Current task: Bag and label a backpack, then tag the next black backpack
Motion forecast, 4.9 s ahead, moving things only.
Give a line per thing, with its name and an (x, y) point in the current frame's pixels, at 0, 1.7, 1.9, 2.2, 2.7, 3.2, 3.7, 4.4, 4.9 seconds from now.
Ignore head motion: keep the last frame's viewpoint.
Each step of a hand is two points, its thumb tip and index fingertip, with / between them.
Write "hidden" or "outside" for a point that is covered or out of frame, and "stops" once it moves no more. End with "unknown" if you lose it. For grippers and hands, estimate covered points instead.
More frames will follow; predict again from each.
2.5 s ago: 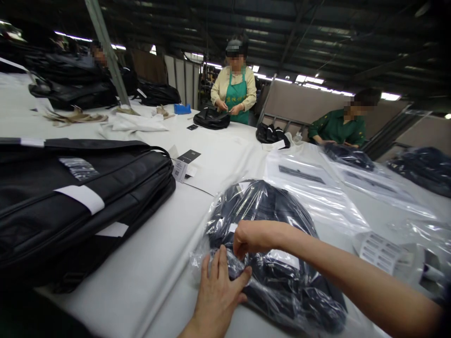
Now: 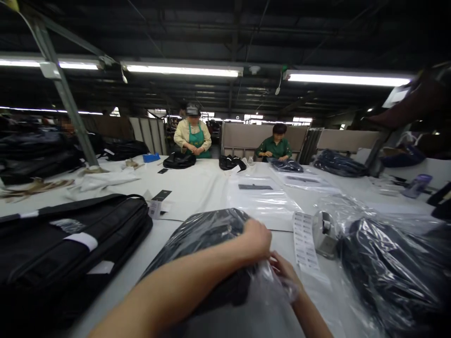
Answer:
black backpack in clear plastic bag: (211, 268) (230, 232) (229, 231) (229, 231) (229, 231) (229, 231) (229, 231) (216, 257) (205, 251)
strip of barcode labels: (305, 244) (305, 244) (305, 244) (304, 247) (307, 242) (307, 234) (306, 233) (283, 223) (283, 223)
small white barcode sticker: hidden hidden hidden hidden hidden hidden (308, 255) (279, 230) (223, 228)
right hand: (267, 251)/(257, 258) (255, 220)/(256, 212) (323, 247)/(321, 252) (317, 269)/(320, 274) unknown

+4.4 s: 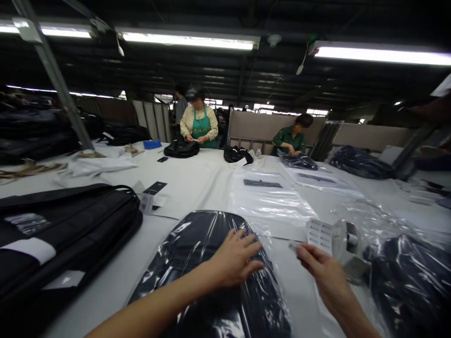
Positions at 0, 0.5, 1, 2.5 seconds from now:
black backpack in clear plastic bag: (210, 280) (197, 266) (195, 263) hidden
small white barcode sticker: (294, 247) (222, 234) (223, 241) (220, 232)
left hand: (269, 274)/(272, 253) (227, 315)/(236, 278) (226, 309)/(235, 278) unknown
right hand: (297, 250)/(296, 248) (219, 231)/(222, 233) (221, 238)/(223, 238) unknown

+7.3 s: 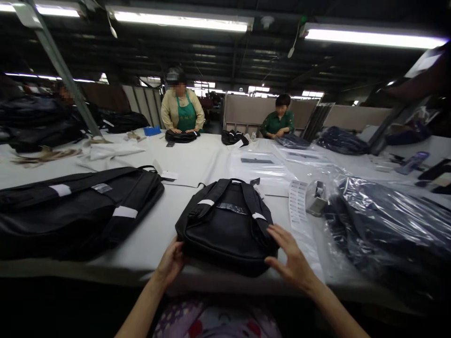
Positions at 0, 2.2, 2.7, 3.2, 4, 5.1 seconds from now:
black backpack with white strap bands: (227, 225) (228, 228) hidden hidden (227, 178) (228, 174)
bunch of paper hang tags: (255, 182) (255, 182) (255, 182) (255, 182) (255, 182) (228, 170)
left hand: (186, 240)/(187, 231) (213, 281)/(224, 260) unknown
right hand: (266, 250)/(266, 228) (256, 267)/(247, 257) unknown

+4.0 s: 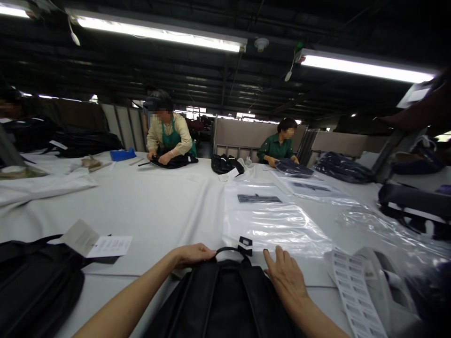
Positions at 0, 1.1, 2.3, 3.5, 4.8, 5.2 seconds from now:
black backpack with white strap bands: (224, 302) (227, 284) (227, 284) (227, 284) (209, 314) (225, 303)
bunch of paper hang tags: (245, 246) (224, 232) (232, 224) (216, 230) (227, 304) (212, 304)
left hand: (219, 257)/(214, 269) (219, 227)/(221, 232) unknown
right hand: (272, 264)/(265, 253) (250, 254)/(252, 244) (242, 225)/(238, 227) (237, 240)/(234, 246) (232, 293)/(233, 300) (208, 290)/(211, 299)

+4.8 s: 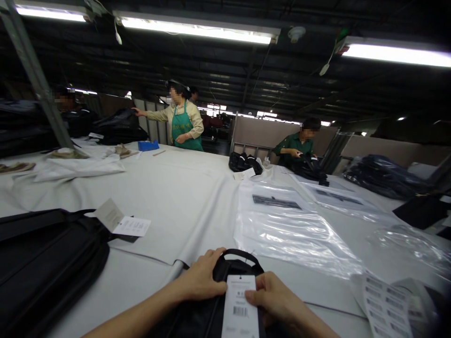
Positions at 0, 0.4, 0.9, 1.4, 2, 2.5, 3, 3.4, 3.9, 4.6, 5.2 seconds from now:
black backpack with white strap bands: (218, 310) (235, 303) (224, 320) (239, 308) (227, 308) (243, 303) (235, 326) (240, 321) (238, 330) outside (237, 337)
bunch of paper hang tags: (240, 306) (223, 301) (228, 284) (234, 280) stops
left hand: (223, 279)/(225, 249) (215, 275)/(217, 259) (200, 326)/(215, 295) (208, 280)/(210, 284) (223, 272)/(228, 271) (229, 292)/(233, 288) (237, 304)/(231, 296) (230, 294)/(230, 289) (241, 324)/(243, 309) (251, 321)/(256, 314) (222, 289)/(212, 298)
right hand: (242, 294)/(243, 302) (217, 285)/(219, 294) (220, 294)/(213, 300) (269, 252)/(266, 252) (263, 262)/(262, 279) (279, 292)/(264, 275) (255, 296)/(258, 303) (270, 296)/(266, 290) (266, 331)/(262, 304) (272, 317)/(270, 325) (275, 304)/(278, 315)

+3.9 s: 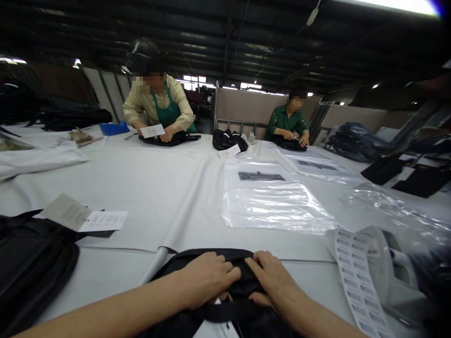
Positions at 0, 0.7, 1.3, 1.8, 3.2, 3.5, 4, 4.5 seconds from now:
black backpack with white strap bands: (225, 300) (234, 315) (223, 312) (218, 304) (203, 282) (204, 284) (204, 285) (209, 286)
bunch of paper hang tags: (217, 328) (217, 328) (217, 328) (217, 328) (217, 328) (217, 328) (217, 328) (220, 231)
left hand: (229, 294)/(231, 281) (237, 291)/(242, 283) (207, 269)/(198, 278) (196, 248)/(192, 252) (239, 241)/(232, 239) (224, 240)/(218, 243) (215, 236)/(211, 242) (200, 202)/(205, 215)
right hand: (253, 293)/(249, 271) (257, 283)/(256, 289) (260, 272)/(263, 279) (253, 249)/(255, 256) (235, 238)/(230, 235) (235, 238)/(232, 234) (230, 256)/(206, 229) (227, 230)/(223, 231)

